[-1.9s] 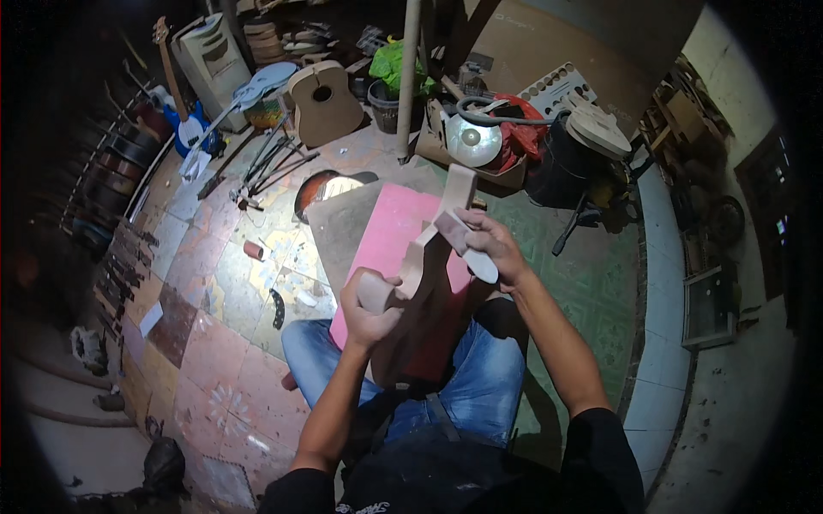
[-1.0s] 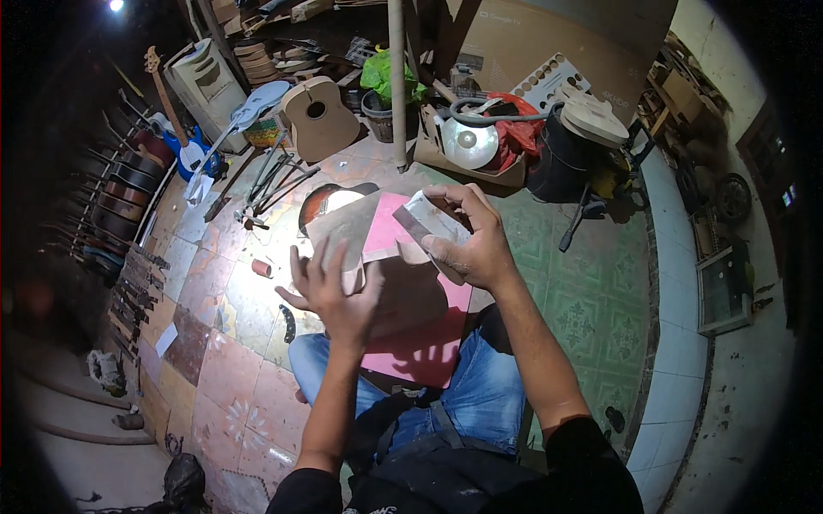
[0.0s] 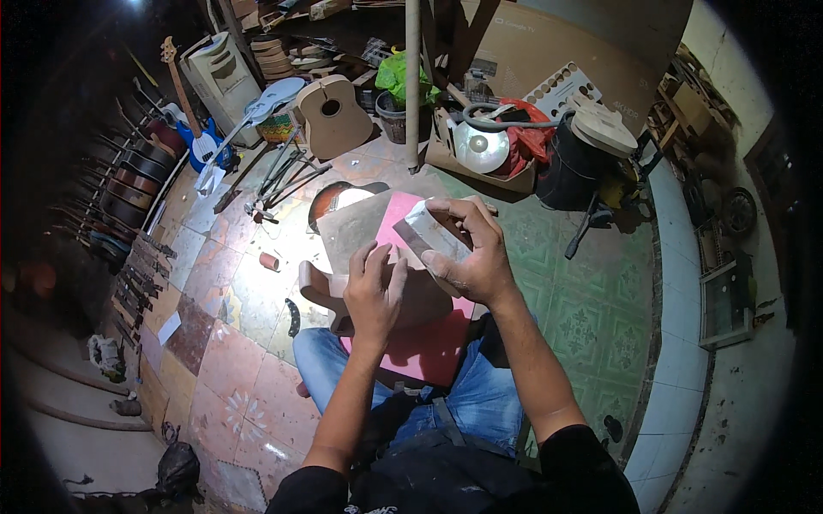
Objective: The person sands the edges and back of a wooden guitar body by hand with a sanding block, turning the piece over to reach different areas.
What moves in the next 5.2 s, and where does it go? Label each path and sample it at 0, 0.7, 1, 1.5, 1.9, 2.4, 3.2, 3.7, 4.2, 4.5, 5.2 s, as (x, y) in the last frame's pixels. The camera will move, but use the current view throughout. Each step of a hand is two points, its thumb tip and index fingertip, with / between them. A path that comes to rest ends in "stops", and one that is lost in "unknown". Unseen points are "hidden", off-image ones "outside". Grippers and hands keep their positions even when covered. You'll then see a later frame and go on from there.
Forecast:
unfinished wooden electric guitar body: (396, 296) (396, 299) (395, 302) (388, 297) (389, 290) (396, 275) (410, 272) (406, 278) (404, 280) (402, 280) (413, 287)
sanding block: (428, 236) (428, 250) (428, 258) (504, 272) (466, 301) (467, 301) hidden hidden hidden hidden hidden
small piece of sandpaper: hidden hidden hidden hidden hidden hidden (445, 231) (419, 251) (415, 248) (415, 254) (422, 247)
left hand: (405, 263)/(389, 248) (399, 269)/(384, 263) (401, 272)/(384, 270) (394, 286)/(372, 279) (394, 291)/(368, 278) (413, 271)/(386, 272) (429, 273)/(403, 271) (421, 280)/(402, 274) (420, 281)/(401, 275) (418, 279)/(399, 277) (424, 283)/(406, 278)
right hand: (425, 259)/(435, 205) (424, 276)/(434, 218) (424, 285)/(433, 227) (519, 267)/(500, 240) (463, 290)/(456, 296) (463, 291)/(467, 288) (458, 272)/(441, 236) (441, 296)/(417, 254) (434, 296)/(413, 256) (436, 299)/(415, 258) (435, 290)/(416, 249)

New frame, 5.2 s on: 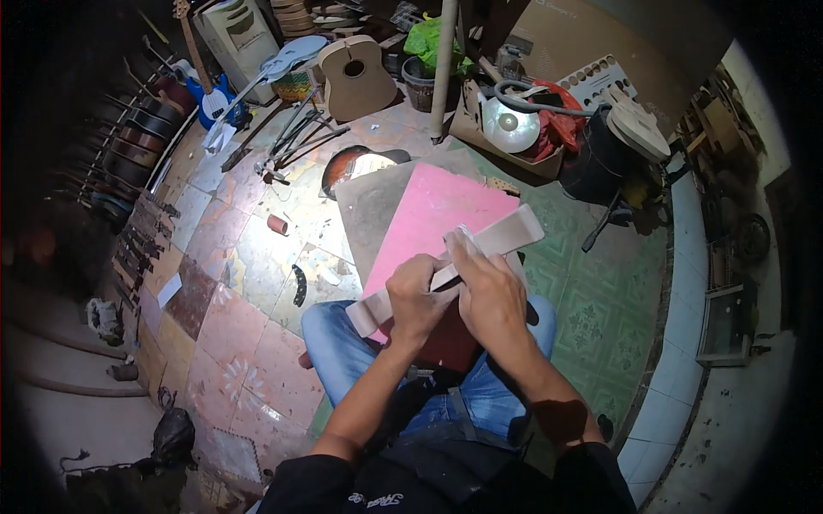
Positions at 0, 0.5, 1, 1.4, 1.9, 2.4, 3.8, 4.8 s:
unfinished wooden electric guitar body: (442, 278) (435, 267) (430, 259) (437, 255) (448, 251) (446, 251) (441, 253) (425, 263)
small piece of sandpaper: (459, 236) (465, 234) (457, 237) (478, 208) (480, 221) (464, 221) (481, 209) (436, 244)
left hand: (455, 273)/(436, 267) (450, 266)/(429, 259) (441, 260)/(423, 250) (451, 256)/(431, 251) (466, 250)/(444, 246) (460, 246)/(440, 239) (459, 248)/(437, 239) (435, 274)/(415, 247)
right hand: (468, 284)/(453, 238) (473, 281)/(454, 243) (476, 278)/(455, 240) (495, 259)/(478, 223) (501, 258)/(484, 221) (485, 262)/(464, 227) (494, 249)/(481, 208) (471, 308)/(445, 245)

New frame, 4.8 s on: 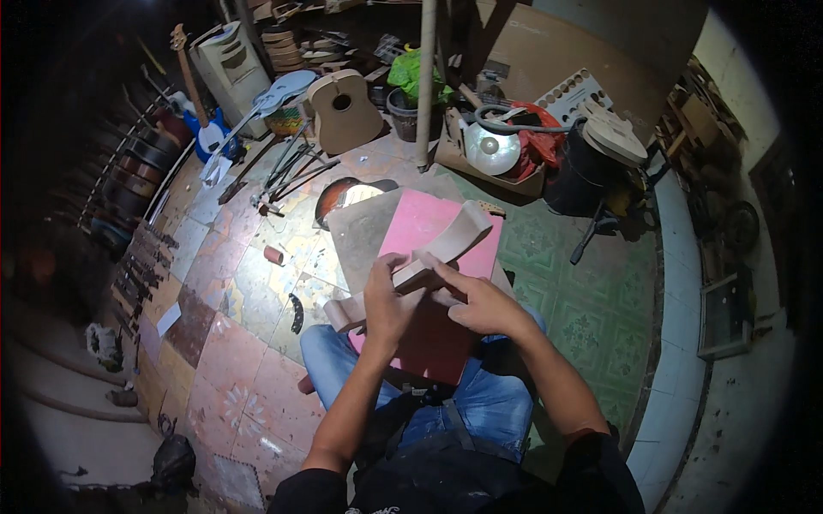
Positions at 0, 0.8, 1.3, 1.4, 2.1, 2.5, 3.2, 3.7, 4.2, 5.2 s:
unfinished wooden electric guitar body: (414, 275) (431, 263) (437, 264) (432, 266) (436, 266) (431, 262) (428, 262) (427, 261) (432, 266) (445, 275)
small piece of sandpaper: (423, 257) (402, 293) (402, 289) (376, 296) (401, 288) (389, 293) (398, 294) (377, 300) (376, 308) (398, 314)
left hand: (424, 285)/(403, 261) (348, 280)/(362, 290) (359, 274)/(369, 289) (352, 276)/(363, 289) (345, 268)/(359, 272) (344, 268)/(349, 260) (349, 265)/(353, 262) (347, 270)/(351, 267) (350, 279)/(354, 272) (359, 295)/(354, 263)
right hand: (459, 315)/(432, 259) (408, 339)/(392, 300) (408, 327)/(392, 289) (394, 340)/(376, 303) (401, 329)/(393, 288) (389, 339)/(389, 290) (405, 341)/(399, 291) (402, 337)/(388, 292) (408, 355)/(382, 315) (420, 358)/(393, 319)

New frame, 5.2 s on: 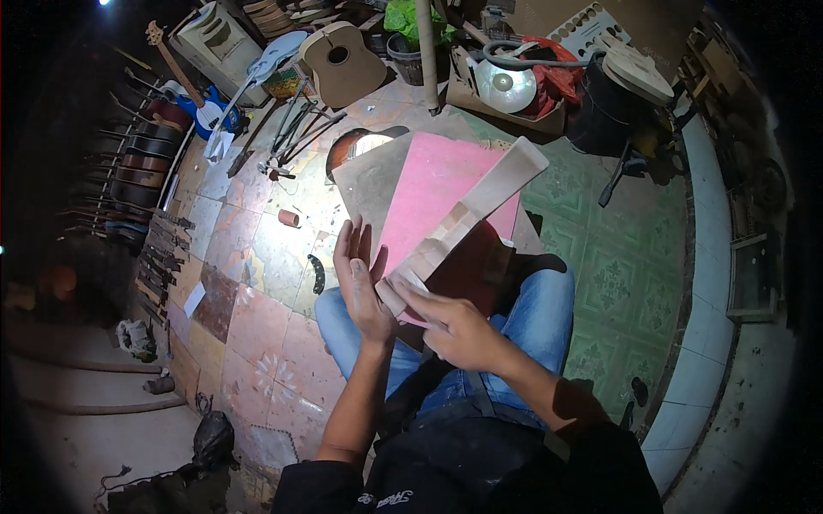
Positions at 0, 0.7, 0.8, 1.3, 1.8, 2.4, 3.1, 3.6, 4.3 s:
unfinished wooden electric guitar body: (453, 231) (456, 227) (457, 227) (454, 223) (463, 232) (462, 234) (463, 237) stops
small piece of sandpaper: (403, 279) (411, 259) (410, 265) (408, 256) (410, 263) (408, 258) (413, 288) (408, 276) (415, 274)
left hand: (353, 264)/(349, 227) (384, 271)/(349, 217) (380, 272)/(345, 216) (379, 285)/(345, 214) (389, 288)/(354, 216) (394, 288)/(360, 213) unknown
right hand: (431, 327)/(398, 285) (432, 318)/(410, 279) (431, 320)/(408, 280) (426, 305)/(402, 269) (428, 305)/(401, 267) (428, 307)/(404, 269) (431, 325)/(405, 283) (429, 325)/(399, 280) (432, 321)/(404, 272)

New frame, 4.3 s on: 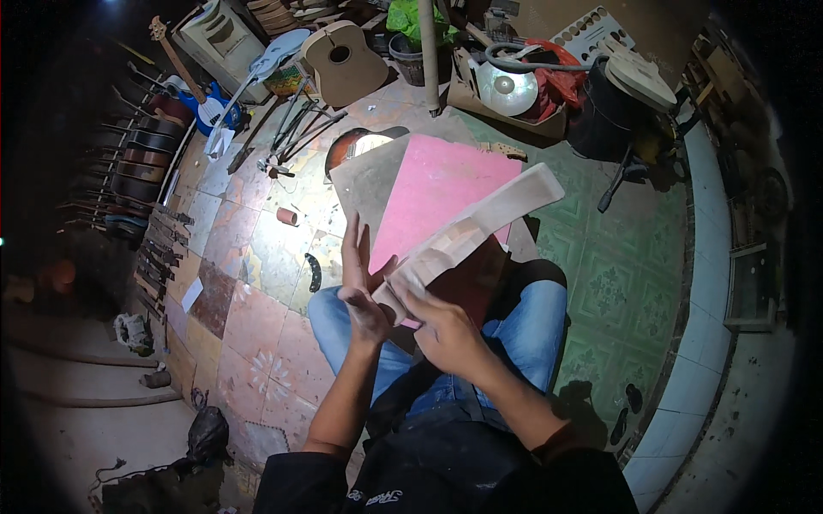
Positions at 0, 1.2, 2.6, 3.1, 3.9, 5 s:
unfinished wooden electric guitar body: (458, 242) (456, 238) (464, 229) (455, 226) (413, 225) (397, 224)
small piece of sandpaper: (405, 276) (405, 254) (412, 248) (405, 266) (406, 220) (379, 171)
left hand: (338, 299)/(350, 215) (339, 279)/(355, 207) (356, 244)/(359, 198) (349, 235)/(354, 194) (322, 229)/(311, 211) (430, 301)/(382, 251)
right hand: (421, 323)/(394, 274) (418, 317)/(394, 266) (425, 304)/(403, 257) (418, 304)/(396, 262) (436, 272)/(399, 230) (377, 186)/(372, 164)

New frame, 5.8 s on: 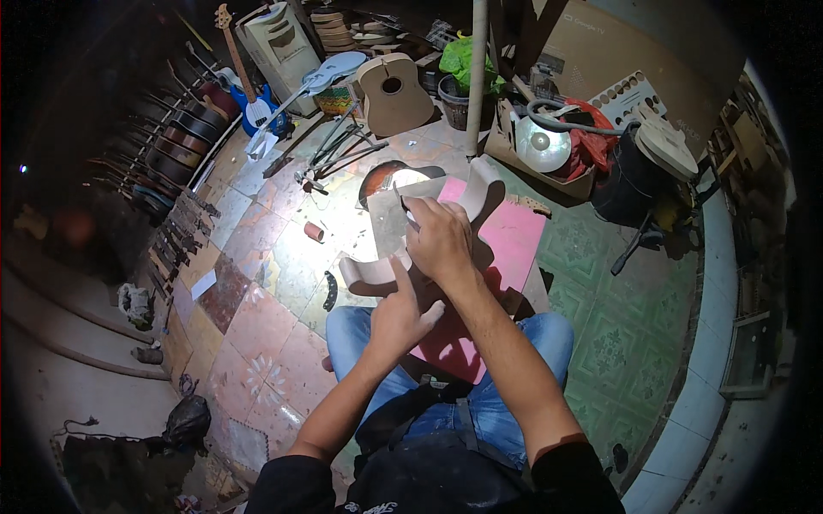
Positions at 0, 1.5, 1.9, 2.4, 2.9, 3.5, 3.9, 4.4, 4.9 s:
unfinished wooden electric guitar body: (427, 254) (475, 245) (473, 235) (419, 266) (419, 273) (411, 276) stops
small piece of sandpaper: (411, 213) (509, 208) (487, 207) (486, 245) (491, 259) (484, 259) (498, 254) (485, 256) (489, 250)
left hand: (439, 304)/(388, 257) (468, 230)/(453, 222) (452, 244)/(437, 221) (462, 256)/(437, 231) (444, 240)/(439, 237) (441, 235)/(438, 233) (444, 234)/(440, 233) (442, 239)/(435, 232) (437, 234)/(434, 233)
right hand: (413, 224)/(410, 201) (517, 244)/(498, 207) (500, 243)/(479, 209) (481, 258)/(481, 246) (486, 273)/(483, 257) (481, 276)/(481, 252) (492, 272)/(493, 249) (481, 278)/(482, 247) (479, 274)/(485, 242)

